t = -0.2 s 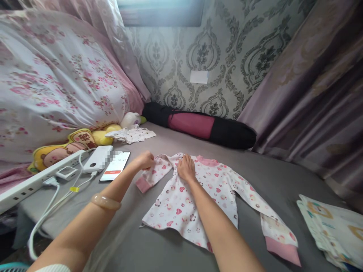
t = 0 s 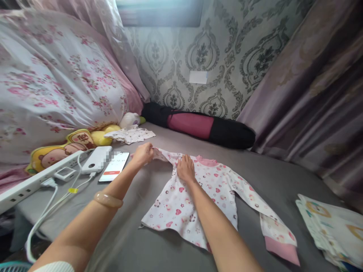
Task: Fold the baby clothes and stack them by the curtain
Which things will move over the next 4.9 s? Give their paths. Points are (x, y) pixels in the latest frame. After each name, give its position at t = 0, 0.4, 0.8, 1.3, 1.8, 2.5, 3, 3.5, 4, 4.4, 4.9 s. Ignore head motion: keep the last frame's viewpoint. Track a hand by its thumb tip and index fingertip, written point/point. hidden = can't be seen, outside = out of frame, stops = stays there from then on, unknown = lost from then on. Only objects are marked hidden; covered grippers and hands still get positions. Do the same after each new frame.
left hand: (152, 151)/(154, 151) (154, 143)/(151, 140) (148, 138)/(142, 132) (143, 145)/(146, 138) (167, 153)/(170, 149) (182, 167)/(183, 161) (197, 165)/(199, 161) (229, 182)/(234, 181) (236, 187)/(235, 178) (241, 187)/(235, 175) (249, 268)/(240, 246)
right hand: (180, 160)/(182, 155) (178, 159)/(183, 155) (177, 160)/(182, 154) (176, 160)/(181, 155) (177, 161)/(181, 154) (196, 168)/(194, 160) (284, 227)/(284, 223) (291, 221)/(290, 223) (301, 197)/(295, 200) (299, 206)/(295, 209) (240, 194)/(235, 194)

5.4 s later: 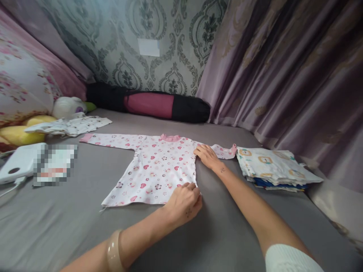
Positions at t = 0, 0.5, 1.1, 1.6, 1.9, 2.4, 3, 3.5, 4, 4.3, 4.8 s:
left hand: (198, 198)/(196, 201) (183, 185)/(186, 183) (149, 179)/(149, 165) (168, 152)/(169, 146) (171, 145)/(170, 138) (170, 145)/(171, 138) (170, 145)/(172, 139) (171, 145)/(172, 139) (171, 145)/(173, 139) (186, 149)/(191, 146) (198, 152)/(199, 147)
right hand: (197, 154)/(195, 156) (192, 160)/(185, 156) (174, 178)/(177, 165) (176, 150)/(179, 143) (174, 143)/(177, 137) (178, 143)/(179, 137) (219, 146)/(219, 144) (220, 151)/(228, 149) (220, 153)/(223, 150) (223, 149)/(229, 143) (237, 135)/(244, 128)

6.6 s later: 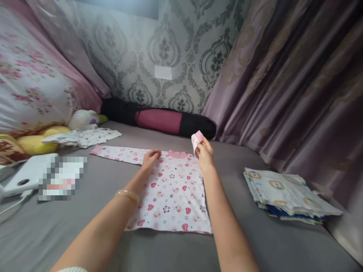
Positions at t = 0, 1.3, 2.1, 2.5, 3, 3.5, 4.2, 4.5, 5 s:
left hand: (160, 152)/(161, 152) (157, 148)/(158, 147) (164, 157)/(165, 151) (171, 162)/(173, 156) (171, 160)/(170, 152) (171, 162)/(171, 155) (169, 160)/(167, 154) (168, 158)/(165, 151) (168, 158)/(165, 152)
right hand: (197, 143)/(200, 135) (164, 163)/(158, 156) (178, 160)/(183, 154) (174, 163)/(173, 155) (182, 159)/(188, 153) (183, 161)/(190, 155) (189, 161)/(196, 157) (191, 162)/(198, 157) (193, 162)/(200, 158)

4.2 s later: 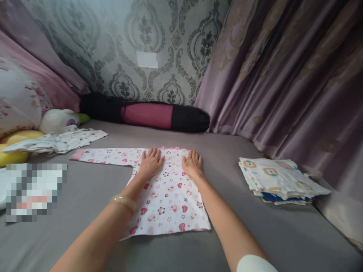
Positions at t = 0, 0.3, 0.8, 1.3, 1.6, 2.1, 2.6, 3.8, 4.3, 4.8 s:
left hand: (163, 158)/(160, 151) (161, 155)/(157, 149) (162, 156)/(157, 149) (163, 158)/(161, 151) (164, 159)/(161, 151) (150, 146)/(150, 143) (110, 150)/(110, 146) (82, 154)/(81, 151) (88, 152)/(83, 152) (82, 126)/(79, 128)
right hand: (184, 156)/(191, 151) (186, 157)/(193, 151) (188, 156)/(195, 152) (177, 155)/(178, 148) (177, 155)/(178, 149) (159, 157)/(160, 150) (153, 157)/(154, 150) (144, 157)/(148, 152) (139, 157)/(141, 152) (134, 158)/(141, 151)

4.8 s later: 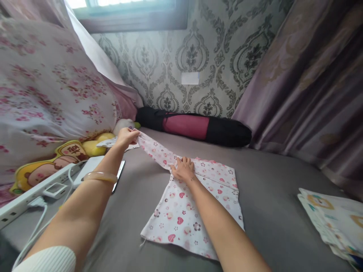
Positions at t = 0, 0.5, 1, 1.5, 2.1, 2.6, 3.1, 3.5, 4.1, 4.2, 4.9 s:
left hand: (140, 133)/(138, 134) (164, 131)/(163, 130) (194, 156)/(191, 156) (191, 162)/(193, 168) (170, 169)/(172, 161) (176, 169)/(179, 162) (181, 171)/(185, 165) (186, 170)/(186, 164) (188, 170)/(186, 165) (189, 170)/(186, 166) (200, 171)/(199, 164)
right hand: (172, 165)/(177, 159) (186, 158)/(184, 157) (212, 168)/(208, 169) (208, 169)/(205, 171) (206, 174)/(206, 171) (220, 168)/(218, 163) (225, 173)/(225, 168) (230, 176)/(229, 170) (232, 178)/(230, 172) (230, 177)/(227, 169) (203, 174)/(201, 165)

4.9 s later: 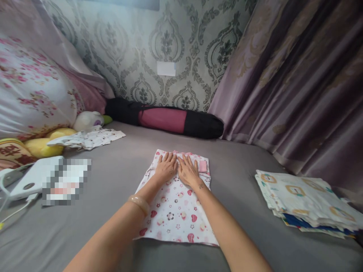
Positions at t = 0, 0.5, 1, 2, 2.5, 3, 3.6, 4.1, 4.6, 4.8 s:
left hand: (177, 163)/(177, 157) (173, 160)/(170, 154) (171, 159)/(168, 153) (175, 160)/(170, 152) (175, 160)/(170, 153) (176, 162)/(172, 154) (178, 164)/(177, 157) (165, 157)/(167, 152) stops
right hand: (180, 166)/(178, 157) (185, 165)/(188, 156) (189, 165)/(191, 156) (193, 162)/(196, 155) (193, 163)/(195, 155) (191, 164)/(192, 156) (186, 165)/(187, 157) (179, 161)/(180, 154) (173, 161)/(175, 154) (169, 159)/(171, 152)

